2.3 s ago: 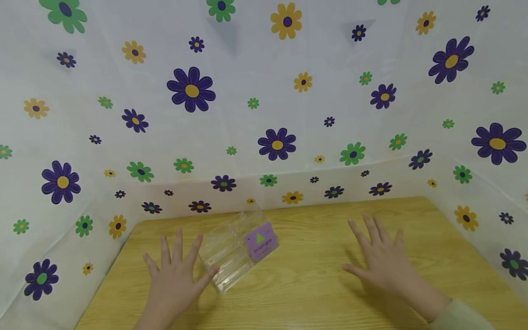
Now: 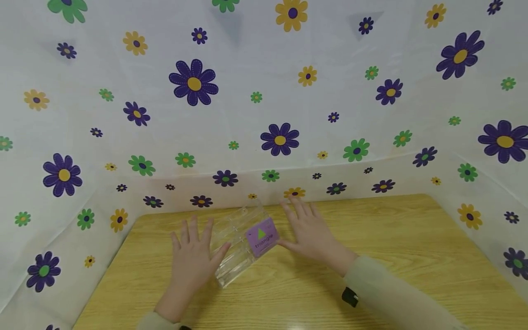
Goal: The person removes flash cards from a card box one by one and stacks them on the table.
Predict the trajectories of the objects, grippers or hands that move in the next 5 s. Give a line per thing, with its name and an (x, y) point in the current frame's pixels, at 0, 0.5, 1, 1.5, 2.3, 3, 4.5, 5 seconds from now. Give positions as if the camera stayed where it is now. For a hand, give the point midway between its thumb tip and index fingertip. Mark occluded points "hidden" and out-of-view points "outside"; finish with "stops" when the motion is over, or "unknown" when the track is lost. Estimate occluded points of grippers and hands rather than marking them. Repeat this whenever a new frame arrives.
clear plastic card box: (239, 245) (239, 245) (239, 245) (238, 245) (248, 245) (259, 241) (279, 240) (284, 240)
purple triangle flash card: (263, 237) (263, 237) (263, 237) (261, 237) (268, 240) (280, 242) (298, 248) (302, 250)
right hand: (270, 217) (262, 218) (253, 220) (250, 220) (254, 219) (263, 217) (284, 224) (290, 226)

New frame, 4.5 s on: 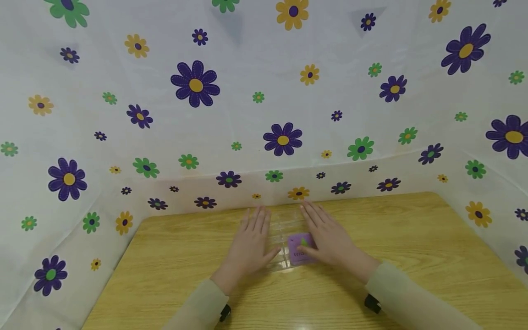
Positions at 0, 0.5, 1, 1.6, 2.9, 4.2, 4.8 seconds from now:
clear plastic card box: (283, 240) (289, 240) (293, 243) (295, 248) stops
purple triangle flash card: (303, 248) (307, 250) (311, 254) (315, 258) stops
left hand: (267, 225) (272, 226) (276, 230) (279, 233) stops
right hand: (288, 224) (294, 226) (299, 230) (303, 233) (317, 226) (323, 233) (320, 240)

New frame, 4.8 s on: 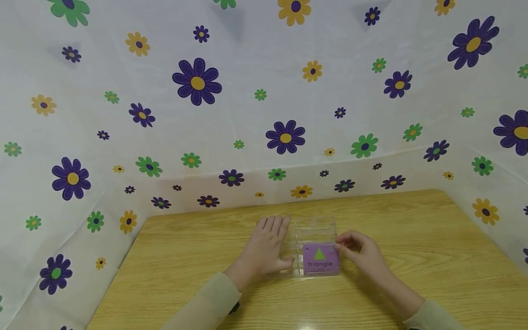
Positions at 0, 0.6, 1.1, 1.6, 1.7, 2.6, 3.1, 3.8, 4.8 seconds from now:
purple triangle flash card: (321, 258) (320, 258) (320, 258) (321, 257) (321, 256) (321, 252) (323, 248) (332, 243) (351, 240)
right hand: (324, 238) (321, 240) (322, 240) (323, 239) (323, 238) (323, 233) (324, 229) (331, 224) (348, 220)

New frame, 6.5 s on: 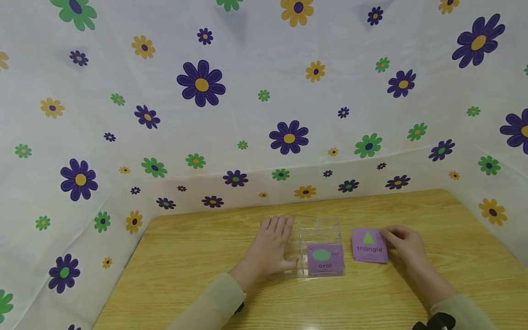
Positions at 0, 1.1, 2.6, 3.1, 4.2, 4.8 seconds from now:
purple triangle flash card: (370, 245) (372, 250) (362, 263) stops
right hand: (364, 228) (365, 232) (363, 228) (356, 227) (341, 229) (335, 234)

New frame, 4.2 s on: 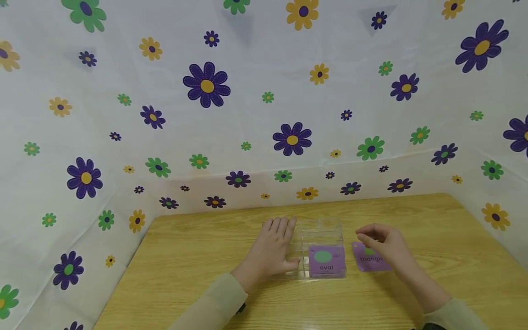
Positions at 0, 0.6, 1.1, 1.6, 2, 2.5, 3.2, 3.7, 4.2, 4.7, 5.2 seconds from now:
right hand: (343, 231) (337, 236) (333, 239) (330, 241) (329, 242) (328, 242) (328, 243) (328, 241) (329, 239) (330, 237) (331, 234)

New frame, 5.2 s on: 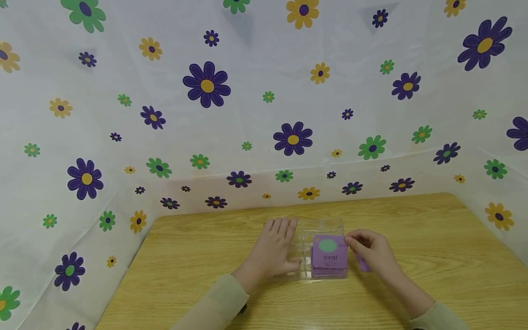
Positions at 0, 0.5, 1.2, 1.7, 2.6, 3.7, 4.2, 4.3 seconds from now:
purple oval flash card: (330, 251) (334, 250) (341, 250) (347, 250) (360, 246) (371, 247) stops
right hand: (332, 234) (335, 231) (340, 230) (345, 230) (356, 227) (365, 229) stops

